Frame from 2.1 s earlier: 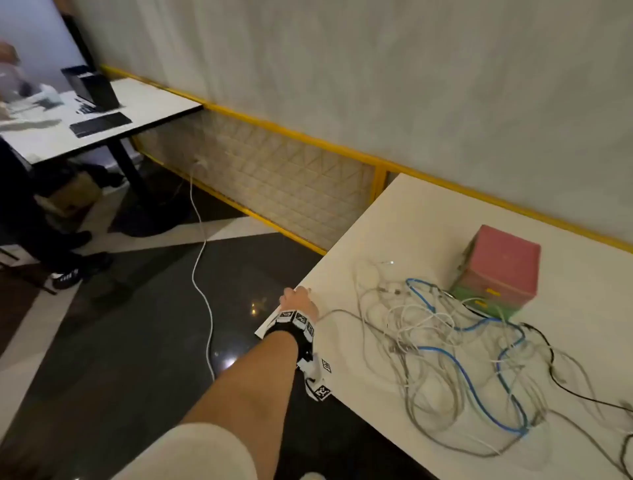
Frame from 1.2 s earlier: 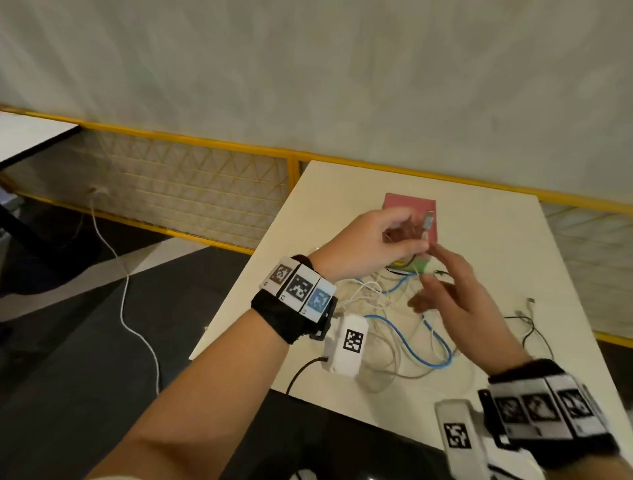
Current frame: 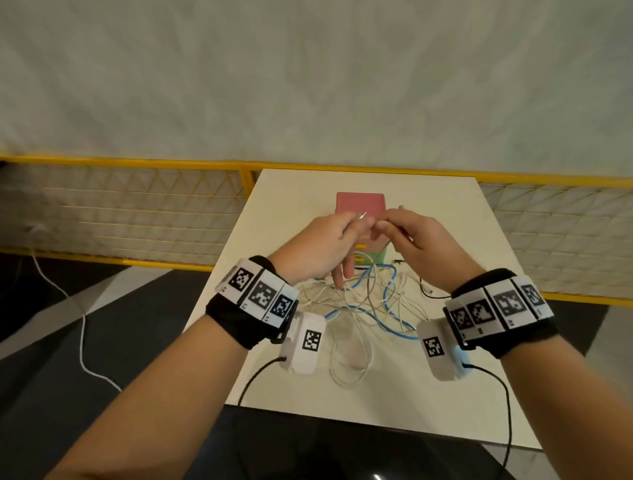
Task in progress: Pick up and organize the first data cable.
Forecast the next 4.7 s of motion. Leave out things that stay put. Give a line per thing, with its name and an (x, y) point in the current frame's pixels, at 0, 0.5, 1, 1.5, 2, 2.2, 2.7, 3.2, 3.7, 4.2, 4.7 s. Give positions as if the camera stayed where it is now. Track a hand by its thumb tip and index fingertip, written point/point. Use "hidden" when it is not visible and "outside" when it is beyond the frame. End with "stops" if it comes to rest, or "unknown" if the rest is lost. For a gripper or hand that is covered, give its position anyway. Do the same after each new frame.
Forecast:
grey data cable: (370, 277) (367, 215) (368, 206) (363, 234) (310, 159) (368, 229) (266, 214) (340, 293) (360, 305) (412, 315) (339, 294)
left hand: (373, 217)/(371, 239) (303, 129)/(306, 132) (355, 169)/(353, 205) (382, 224)/(379, 229) (349, 170)/(359, 158) (359, 223)/(366, 229) (346, 183)/(339, 200) (362, 203)/(365, 175) (425, 196)/(459, 224) (395, 177)/(409, 205) (378, 196)/(382, 198)
right hand: (377, 224)/(372, 237) (380, 240)/(381, 264) (377, 227)/(382, 250) (373, 237)/(371, 255) (386, 239)/(390, 261) (376, 226)/(381, 249) (390, 219)/(379, 217) (403, 262)/(398, 261) (390, 268)/(375, 276) (391, 247)/(387, 273) (399, 380)/(384, 368)

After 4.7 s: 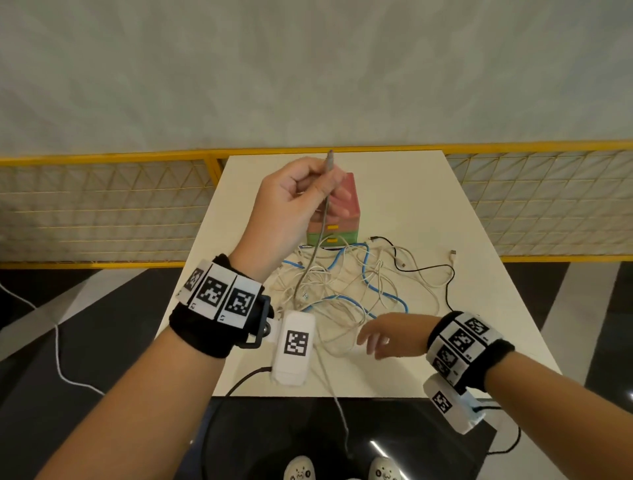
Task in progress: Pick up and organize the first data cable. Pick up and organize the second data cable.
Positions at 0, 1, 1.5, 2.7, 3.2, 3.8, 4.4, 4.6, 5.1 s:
grey data cable: (304, 277) (345, 302) (359, 319) (310, 282) (294, 289) (364, 320) (318, 313) (303, 328) (283, 317)
short black data cable: (425, 268) (440, 275) (413, 288) (394, 232) (367, 267) (358, 303) (327, 309) (274, 321) (262, 309)
blue data cable: (386, 297) (386, 297) (386, 297) (386, 297) (386, 297) (386, 297) (386, 297) (386, 297) (349, 280)
left hand: (334, 174)/(339, 176) (398, 232)/(402, 241) (368, 216)/(376, 243) (379, 199)/(384, 193) (347, 184)/(341, 180) (353, 170)/(363, 198) (261, 146)/(272, 179) (289, 187)/(297, 215) (298, 213)/(307, 235)
right hand: (375, 352)/(360, 344) (436, 305)/(425, 304) (395, 271)/(392, 284) (385, 221)/(378, 235) (367, 279)/(368, 297) (336, 250)/(330, 273) (363, 354)/(332, 340) (360, 292)/(346, 295) (346, 306)/(352, 314)

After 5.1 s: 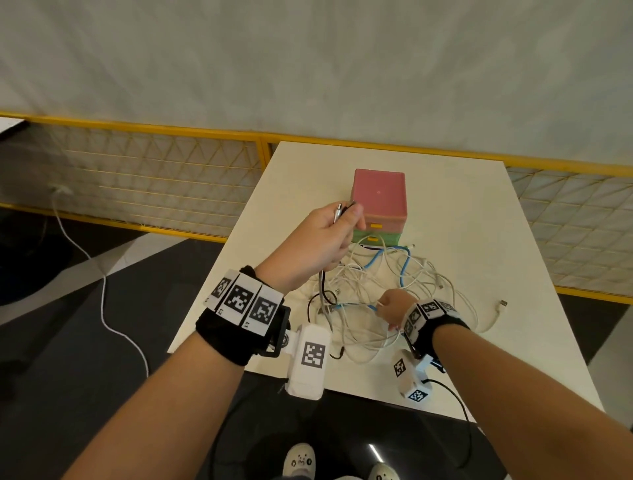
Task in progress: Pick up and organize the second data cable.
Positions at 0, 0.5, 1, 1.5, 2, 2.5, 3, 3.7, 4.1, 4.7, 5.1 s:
grey data cable: (324, 307) (333, 313) (345, 310) (345, 299) (385, 311) (386, 300) (326, 257) (349, 263) (332, 261) (345, 260) (327, 342)
short black data cable: (326, 295) (328, 288) (328, 276) (350, 276) (376, 258) (360, 245) (340, 228) hidden hidden hidden hidden
blue data cable: (398, 282) (395, 276) (398, 275) (417, 283) (422, 294) (434, 296) (443, 243) (465, 242) (447, 202) (452, 177) (448, 230)
left hand: (356, 205)/(361, 229) (360, 201)/(365, 225) (359, 195)/(365, 210) (370, 202)/(381, 228) (375, 183)/(393, 182) (362, 155)/(390, 171) (383, 119)/(355, 153) (404, 139)/(391, 168) (365, 111)/(357, 84) (405, 128)/(392, 152) (414, 187)/(404, 198)
right hand: (379, 307)/(384, 316) (378, 291)/(383, 303) (388, 306)/(386, 306) (401, 217)/(402, 224) (389, 237)/(379, 248) (388, 240)/(385, 265) (407, 255)/(408, 277) (419, 225)/(418, 246) (418, 214)/(419, 238) (415, 205)/(414, 228) (410, 187)/(406, 206)

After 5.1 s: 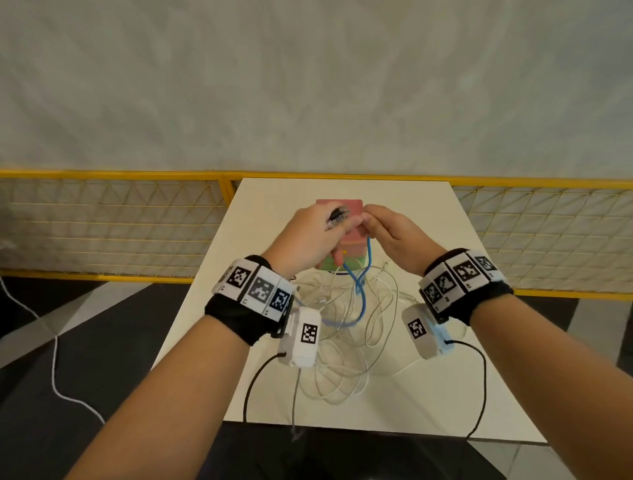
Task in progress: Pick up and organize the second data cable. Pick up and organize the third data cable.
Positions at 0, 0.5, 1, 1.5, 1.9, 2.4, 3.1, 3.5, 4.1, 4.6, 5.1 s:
grey data cable: (298, 376) (304, 360) (286, 285) (340, 312) (392, 349) (372, 353) (377, 374) (369, 379) (364, 362) (360, 363) (367, 370)
short black data cable: hidden (274, 256) (267, 269) (376, 311) (372, 353) (352, 313) (356, 362) (356, 360) (364, 348) (360, 349) (365, 356)
blue data cable: (366, 262) (334, 215) (339, 292) (365, 355) (393, 360) (376, 357) (359, 378) (361, 378) (370, 374) stops
left hand: (364, 215)/(357, 226) (307, 128)/(304, 150) (312, 142)/(315, 176) (415, 156)/(419, 231) (358, 141)/(349, 195) (361, 159)/(348, 207) (370, 207)/(364, 250) (381, 220)/(401, 238) (389, 222)/(408, 262) (385, 220)/(401, 198) (388, 222)/(404, 238)
right hand: (362, 215)/(360, 233) (380, 229)/(377, 248) (380, 286)/(383, 302) (357, 258)/(340, 263) (361, 272)/(362, 296) (343, 319)/(341, 328) (348, 275)/(344, 296) (356, 270)/(348, 289) (364, 259)/(347, 257) (370, 254)/(357, 269) (372, 266)/(366, 285)

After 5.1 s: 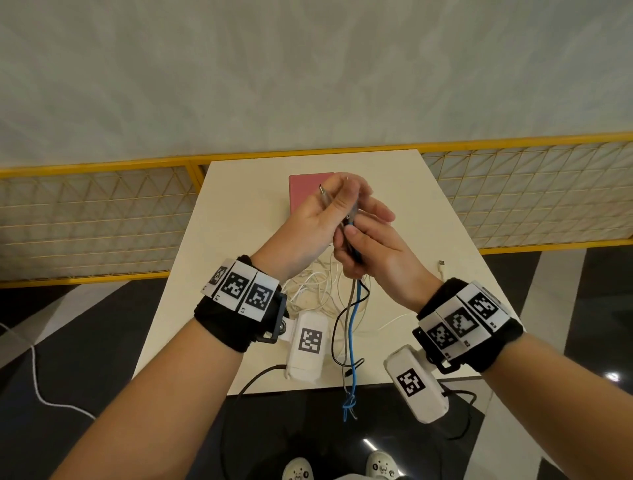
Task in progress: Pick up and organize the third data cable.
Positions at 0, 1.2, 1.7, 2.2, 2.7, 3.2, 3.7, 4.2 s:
grey data cable: (347, 322) (348, 307) (324, 282) (325, 283) (342, 276) (337, 270) (332, 259) (316, 351)
short black data cable: (344, 310) (337, 300) (333, 289) (334, 287) (349, 269) (344, 265) (347, 263) (297, 255)
blue data cable: (352, 327) (354, 316) (346, 309) (346, 306) (354, 284) (348, 277) (339, 273) (322, 304)
white data cable: (396, 262) (396, 262) (396, 262) (392, 252) (387, 219) (371, 216) (356, 223) (362, 187)
left hand: (354, 180)/(372, 196) (345, 162)/(334, 207) (346, 188)/(326, 212) (348, 188)/(332, 214) (360, 185)/(368, 199) (345, 172)/(355, 187) (330, 142)/(341, 172) (328, 145)/(350, 171)
right hand: (344, 226)/(340, 245) (337, 258)/(336, 277) (431, 290)/(426, 284) (418, 285)/(410, 276) (384, 260)/(369, 257) (370, 253)/(365, 247) (354, 238)/(350, 255) (372, 192)/(370, 208)

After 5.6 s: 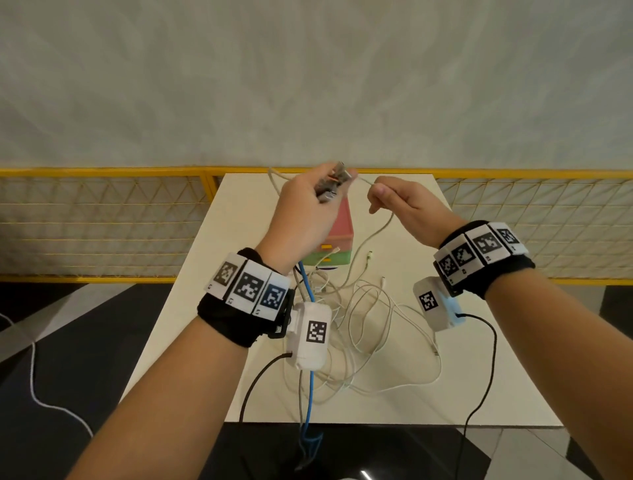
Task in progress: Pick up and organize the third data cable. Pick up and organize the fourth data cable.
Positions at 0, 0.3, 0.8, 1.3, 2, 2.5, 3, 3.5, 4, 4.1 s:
grey data cable: (301, 381) (293, 375) (298, 384) (291, 371) (276, 366) (286, 359) (276, 355) (291, 406) (294, 288) (289, 288)
short black data cable: (301, 285) (301, 284) (300, 283) hidden hidden hidden (276, 253) (356, 302) (327, 261) (323, 259)
blue data cable: (311, 297) (296, 292) (310, 298) (298, 361) (290, 356) (299, 350) (290, 346) (318, 299) (312, 323) (311, 322)
white data cable: (381, 226) (373, 193) (362, 179) (257, 144) (326, 141) (230, 107) (345, 197) (332, 295) (322, 270) (319, 265)
left hand: (351, 172)/(353, 181) (317, 162)/(325, 143) (347, 161)/(342, 179) (315, 173)/(327, 148) (300, 151)/(312, 146) (336, 182)/(346, 145) (298, 118)/(303, 166) (379, 135)/(354, 205) (323, 97)/(299, 167) (313, 91)/(292, 165)
right hand: (376, 185)/(377, 210) (385, 198)/(387, 220) (380, 188)/(382, 212) (363, 184)/(362, 207) (360, 205)/(364, 227) (351, 170)/(352, 190) (370, 268)/(374, 283) (344, 249)/(329, 238) (354, 296)/(351, 307) (355, 298)/(359, 306)

